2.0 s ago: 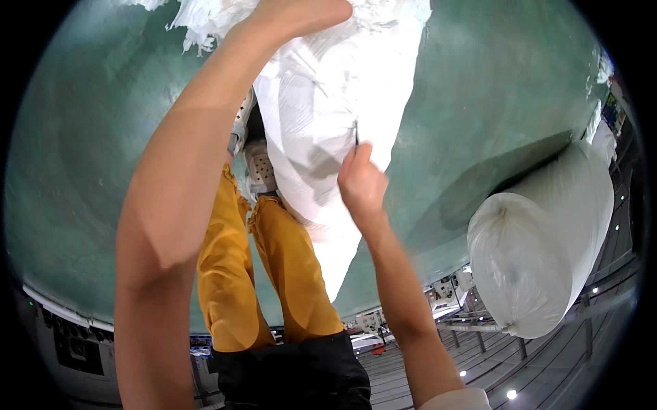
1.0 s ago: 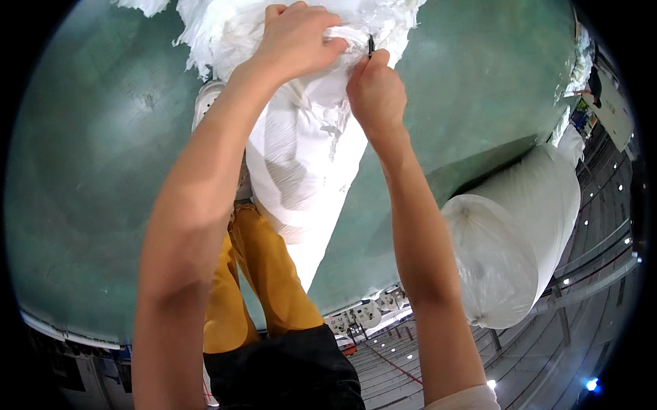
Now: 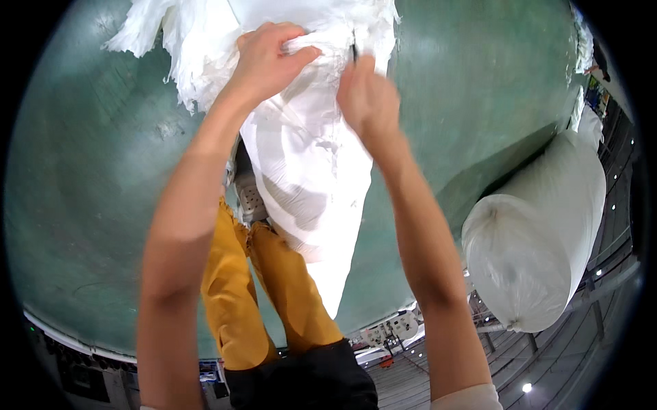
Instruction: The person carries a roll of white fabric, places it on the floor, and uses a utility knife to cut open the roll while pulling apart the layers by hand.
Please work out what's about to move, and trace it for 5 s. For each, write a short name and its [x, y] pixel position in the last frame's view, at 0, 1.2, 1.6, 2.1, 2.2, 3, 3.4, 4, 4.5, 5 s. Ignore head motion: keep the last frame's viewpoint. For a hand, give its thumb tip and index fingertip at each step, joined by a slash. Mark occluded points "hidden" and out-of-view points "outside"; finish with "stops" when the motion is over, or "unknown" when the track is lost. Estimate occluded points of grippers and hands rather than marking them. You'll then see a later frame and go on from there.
utility knife: [354, 53] [339, 128] [365, 138] [370, 128] [360, 19] [341, 35] [349, 84] [341, 210] [349, 51] [348, 68]
roll of white fabric: [308, 108] [307, 119] [314, 118] [316, 122] [318, 121] [302, 126] stops
left hand: [316, 56]/[306, 45] [312, 65]/[304, 60] [312, 63]/[306, 57] [311, 65]/[304, 54] [309, 59]/[303, 49] unknown
right hand: [347, 82]/[358, 85] [338, 141]/[349, 140] [358, 157]/[368, 155] [358, 140]/[366, 142] [349, 38]/[359, 44] [337, 54]/[349, 59] [346, 109]/[356, 107] [342, 223]/[347, 222] [343, 66]/[354, 72] [343, 82]/[356, 84]

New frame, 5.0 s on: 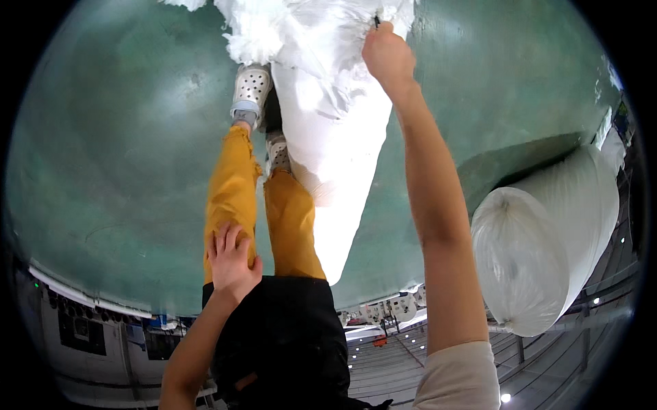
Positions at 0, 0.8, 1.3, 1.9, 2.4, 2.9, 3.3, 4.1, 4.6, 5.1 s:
utility knife: [377, 23] [369, 80] [358, 147] [367, 213] [364, 307] [361, 369] [316, 314] [265, 123] [259, 121] [256, 118]
left hand: [255, 259]/[248, 243] [265, 257]/[259, 244] [265, 254]/[259, 240] [264, 252]/[257, 238] [360, 296]/[342, 301] [357, 371]/[341, 373] [298, 328]/[292, 320] [194, 285]/[189, 270] [203, 286]/[203, 270] [194, 278]/[194, 265]
right hand: [371, 33]/[382, 37] [368, 98]/[375, 98] [358, 165]/[361, 162] [365, 218]/[364, 221] [375, 310]/[368, 310] [367, 374]/[369, 360] [325, 319]/[330, 311] [238, 117]/[243, 117] [233, 118]/[237, 118] [237, 120]/[235, 119]

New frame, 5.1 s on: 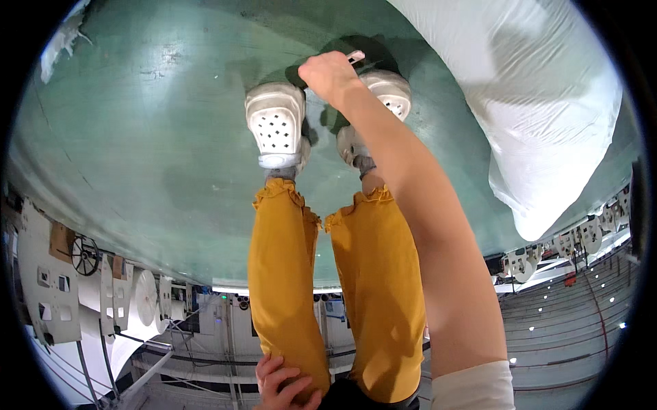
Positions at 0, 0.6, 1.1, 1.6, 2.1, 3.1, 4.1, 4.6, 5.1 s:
utility knife: [352, 57] [352, 69] [339, 87] [327, 106] [315, 87] [302, 116] hidden hidden hidden
left hand: [318, 387]/[310, 379] outside outside [327, 408]/[318, 405] [342, 393]/[336, 388] outside outside outside unknown
right hand: [323, 78]/[319, 80] [316, 85]/[314, 86] [308, 115]/[305, 115] [331, 107]/[333, 111] [331, 86]/[329, 86] [296, 132]/[299, 128] unknown

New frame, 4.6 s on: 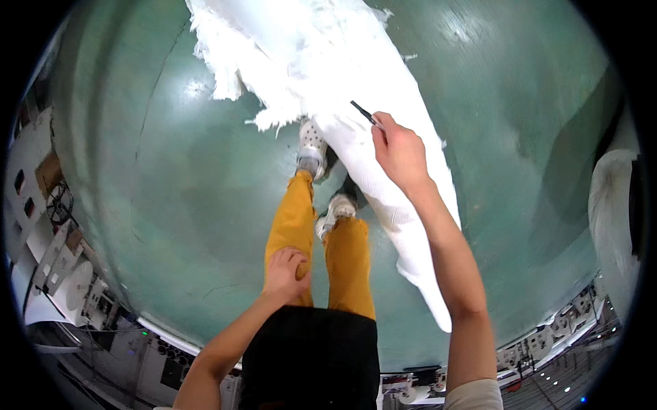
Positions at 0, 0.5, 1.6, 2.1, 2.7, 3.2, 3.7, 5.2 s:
utility knife: [372, 119] [336, 39] [405, 145] [415, 164] [347, 46] [349, 47] [352, 52] [352, 56]
roll of white fabric: [344, 87] [344, 87] [344, 87] [368, 93] [371, 102] [374, 102] [373, 108] [361, 108]
left hand: [306, 272]/[304, 260] [373, 143]/[403, 94] [327, 224]/[328, 210] [338, 57]/[326, 46] [337, 68]/[336, 59] [340, 68]/[337, 52] [339, 67]/[334, 54] [337, 57]/[334, 64]
right hand: [377, 128]/[380, 122] [338, 50]/[350, 49] [409, 159]/[413, 155] [411, 174]/[420, 176] [343, 56]/[355, 59] [348, 58]/[360, 57] [352, 71]/[363, 62] [351, 74]/[361, 71]

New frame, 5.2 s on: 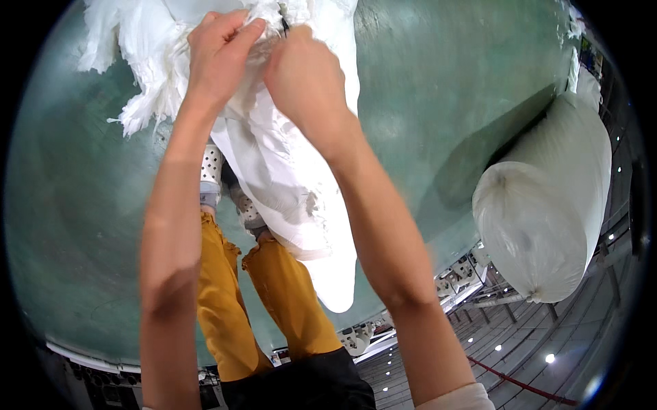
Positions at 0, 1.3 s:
utility knife: [285, 27] [331, 100]
roll of white fabric: [262, 102] [289, 114]
left hand: [260, 22]/[249, 34] [277, 81]/[264, 50]
right hand: [273, 54]/[289, 53] [322, 120]/[335, 124]

